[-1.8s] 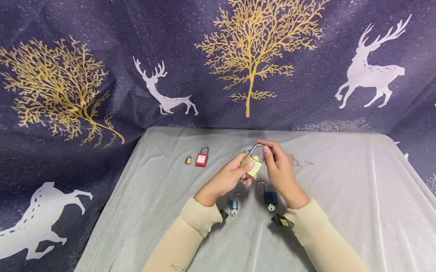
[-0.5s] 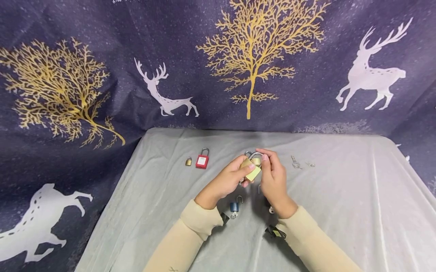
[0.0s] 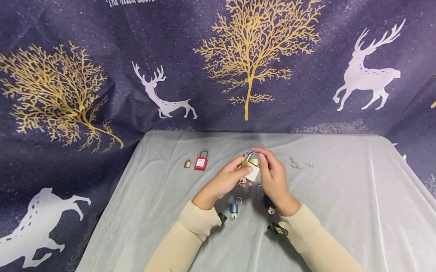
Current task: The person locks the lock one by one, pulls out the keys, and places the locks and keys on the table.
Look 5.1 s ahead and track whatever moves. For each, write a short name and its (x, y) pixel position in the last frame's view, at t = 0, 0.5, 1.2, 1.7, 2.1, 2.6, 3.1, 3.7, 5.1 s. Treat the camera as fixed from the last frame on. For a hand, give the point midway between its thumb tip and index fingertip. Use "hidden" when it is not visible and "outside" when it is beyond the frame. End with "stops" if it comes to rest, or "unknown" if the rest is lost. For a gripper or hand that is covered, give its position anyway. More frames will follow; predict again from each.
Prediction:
large brass padlock: (251, 168) (246, 165) (239, 155) (237, 154) (238, 154) (238, 154) (235, 152) (230, 150) (199, 162)
bunch of silver keys: (243, 181) (240, 179) (247, 169) (247, 164) (248, 163) (248, 163) (247, 162) (246, 160) (263, 161)
left hand: (252, 168) (247, 169) (239, 156) (236, 153) (236, 153) (237, 153) (235, 152) (230, 150) (201, 161)
right hand: (256, 152) (255, 153) (244, 164) (245, 163) (246, 162) (246, 162) (246, 160) (245, 158) (264, 161)

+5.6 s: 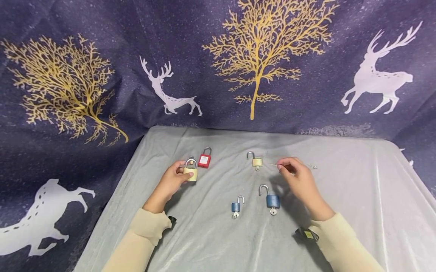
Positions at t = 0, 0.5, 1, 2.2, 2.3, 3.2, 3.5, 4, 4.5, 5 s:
large brass padlock: (191, 172) (187, 179) stops
bunch of silver keys: (279, 166) (283, 169) (293, 170) (307, 178) (307, 179) (310, 182) (310, 182) (316, 184) stops
small blue padlock: (236, 206) (236, 206) (236, 206) (236, 206) (236, 206) (238, 206) (237, 205) (237, 205) (238, 203) (244, 186)
small silver key: (236, 215) (236, 215) (236, 215) (236, 215) (236, 215) (236, 215) (236, 215) (237, 216) (236, 215) (245, 197)
left hand: (189, 169) (186, 176) (184, 176) (204, 183) (209, 186) (234, 205) (235, 207) (236, 208) (237, 207) (245, 190)
right hand: (278, 165) (284, 169) (292, 169) (308, 175) (308, 176) (308, 181) (307, 181) (302, 174) (289, 173) (267, 174)

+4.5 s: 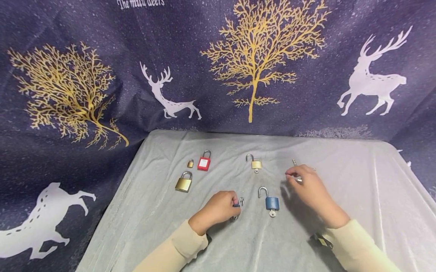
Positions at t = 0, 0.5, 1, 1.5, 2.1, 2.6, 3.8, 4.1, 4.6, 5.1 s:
small blue padlock: (237, 205) (243, 188) (247, 177) (249, 173) (250, 171) (251, 170) (251, 168) (250, 169) (250, 168) (245, 165)
small silver key: (235, 217) (243, 199) hidden hidden hidden hidden (247, 180) (247, 180) (246, 179) (244, 175)
left hand: (236, 209) (244, 191) (249, 180) (250, 176) (250, 173) (252, 174) (253, 171) (252, 171) (251, 169) (245, 165)
right hand: (287, 175) (265, 175) (254, 172) (252, 168) (252, 164) (254, 163) (254, 163) (254, 164) (254, 163) (249, 168)

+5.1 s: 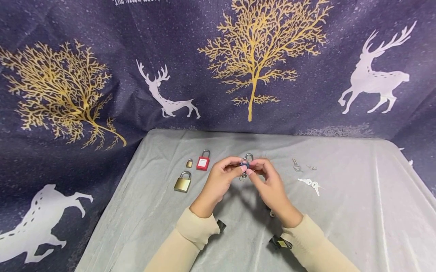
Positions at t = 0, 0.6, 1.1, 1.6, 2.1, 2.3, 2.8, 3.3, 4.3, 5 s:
small blue padlock: (245, 165) (243, 164) (243, 163) (241, 161) (241, 161) (240, 160) (235, 161) (217, 163) (176, 166) (170, 178)
small silver key: (244, 175) (245, 174) (248, 171) (247, 169) (247, 168) (247, 168) (249, 168) (258, 168) (276, 164) (293, 164)
left hand: (244, 165) (242, 162) (241, 163) (237, 160) (237, 160) (236, 160) (233, 159) (218, 162) (176, 162) (170, 177)
right hand: (248, 168) (246, 173) (248, 170) (246, 168) (247, 168) (247, 167) (248, 169) (258, 167) (276, 165) (293, 163)

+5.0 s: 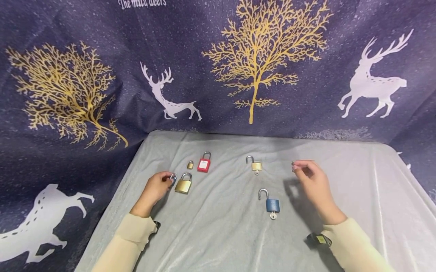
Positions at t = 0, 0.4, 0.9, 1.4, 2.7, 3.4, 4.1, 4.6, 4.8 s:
small silver key: (294, 166) (304, 167) (312, 170) (320, 172) (322, 178) hidden hidden hidden hidden
left hand: (171, 179) (170, 179) (170, 177) (182, 177) (221, 181) (241, 186) (261, 195) stops
right hand: (294, 166) (305, 166) (315, 168) (323, 172) (325, 178) (320, 172) (306, 171) (296, 170) (292, 170)

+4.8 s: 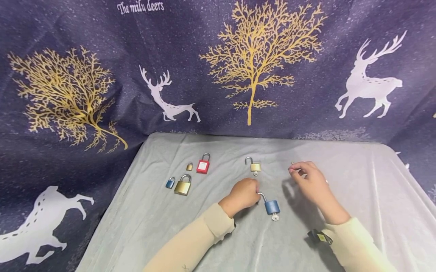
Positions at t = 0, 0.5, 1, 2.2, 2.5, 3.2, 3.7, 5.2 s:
large blue padlock with key: (272, 206) (272, 208) (272, 208) (258, 185) (254, 179) (251, 173) stops
left hand: (256, 196) (255, 198) (260, 199) (248, 178) (243, 172) (241, 166) (243, 169) (247, 167)
right hand: (290, 170) (282, 168) (275, 165) (259, 170) (254, 173) (250, 176) (253, 177) (254, 174)

